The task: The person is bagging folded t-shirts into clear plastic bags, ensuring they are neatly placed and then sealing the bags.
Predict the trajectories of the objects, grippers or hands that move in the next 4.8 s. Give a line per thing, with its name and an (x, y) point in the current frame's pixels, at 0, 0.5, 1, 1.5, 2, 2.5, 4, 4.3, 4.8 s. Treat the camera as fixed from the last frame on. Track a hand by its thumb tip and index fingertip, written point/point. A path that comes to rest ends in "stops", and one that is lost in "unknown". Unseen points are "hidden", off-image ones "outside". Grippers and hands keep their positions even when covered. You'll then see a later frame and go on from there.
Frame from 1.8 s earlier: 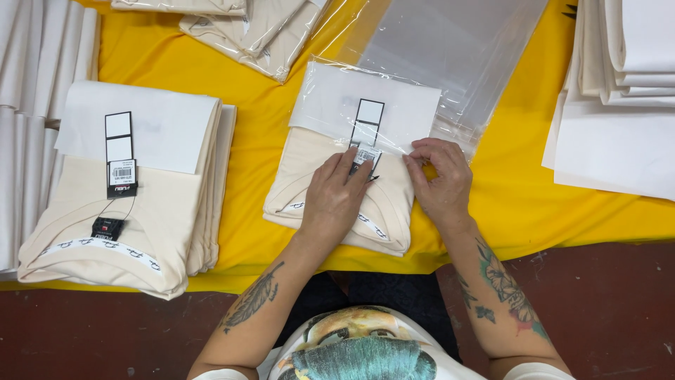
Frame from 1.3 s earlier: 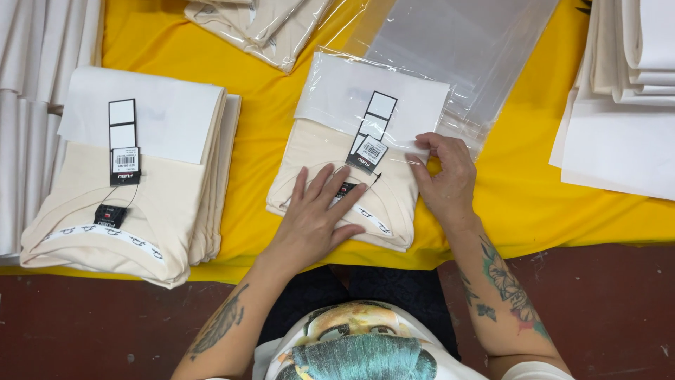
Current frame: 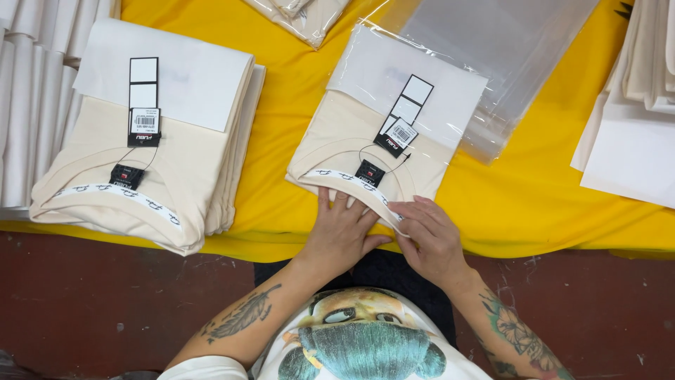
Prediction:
folded cream t-shirt with white paper and tags: (386, 125) (386, 132) (381, 135) (380, 143) (380, 142) (390, 149) (398, 138) (396, 112) (410, 89)
clear plastic bag: (406, 90) (406, 90) (406, 90) (406, 95) (411, 92) (425, 89) (391, 146) (377, 142) (395, 125)
left hand: (387, 237)/(384, 198) (309, 191)/(315, 175) (350, 205)/(353, 174) (356, 189)/(360, 168) (350, 189)/(358, 163) (356, 201)/(363, 173) (353, 156)/(372, 151) (355, 135)/(383, 142) (399, 172)/(408, 134)
right hand: (389, 228)/(397, 232) (371, 222)/(360, 201) (369, 207)/(348, 181) (419, 131)/(413, 120) (407, 132)/(411, 139) (423, 116)/(407, 115) (331, 216)/(330, 228) (304, 268)/(290, 268) (328, 282)/(336, 279)

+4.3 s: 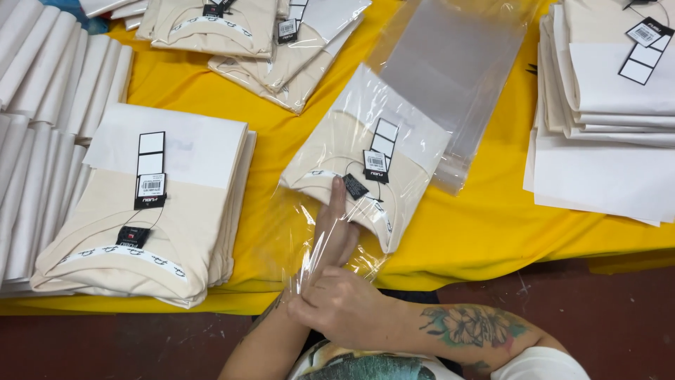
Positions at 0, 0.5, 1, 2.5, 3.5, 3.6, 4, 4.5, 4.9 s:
folded cream t-shirt with white paper and tags: (369, 156) (379, 137) (380, 145) (368, 119) (371, 134) stops
clear plastic bag: (356, 179) (370, 166) (372, 175) (367, 151) (371, 160) (370, 161) (365, 163) (366, 163) (374, 157)
thin clear adhesive backing strip: hidden hidden hidden (374, 248) (380, 251) (380, 251) (303, 331) (288, 349) hidden
left hand: (338, 178)/(362, 183) (379, 208)/(383, 174) (405, 231)/(412, 204) (326, 241)/(333, 227) (346, 244)/(343, 248) (340, 246)/(342, 252) (271, 348)/(274, 355) (252, 358)/(259, 360) (385, 188)/(395, 171)
right hand: (305, 299)/(292, 301) (328, 315)/(335, 311) (398, 255)/(408, 239) (350, 197)/(350, 153) (349, 199)/(346, 154) (348, 199)/(345, 154) (345, 204)/(346, 156) (409, 249)/(395, 217) (410, 251)/(404, 250)

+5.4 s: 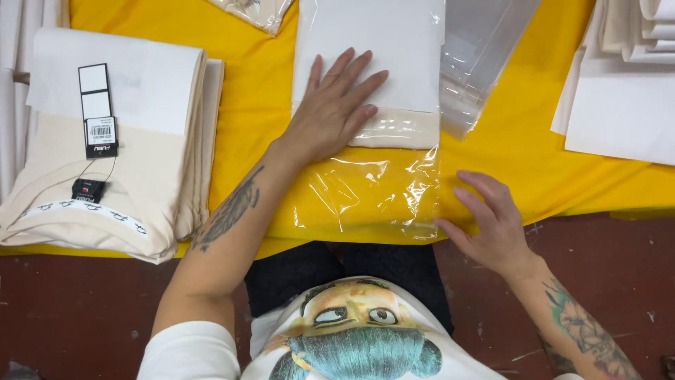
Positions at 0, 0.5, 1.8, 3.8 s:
folded cream t-shirt with white paper and tags: (368, 63) (361, 65) stops
clear plastic bag: (367, 106) (362, 105) (358, 92) (356, 70)
left hand: (377, 108)/(388, 79) (286, 163)/(302, 146) (306, 159)/(318, 156) (368, 137)/(374, 116)
right hand: (436, 220)/(453, 189) (414, 177)/(396, 164) (439, 147)/(418, 152) (422, 97)/(421, 113)

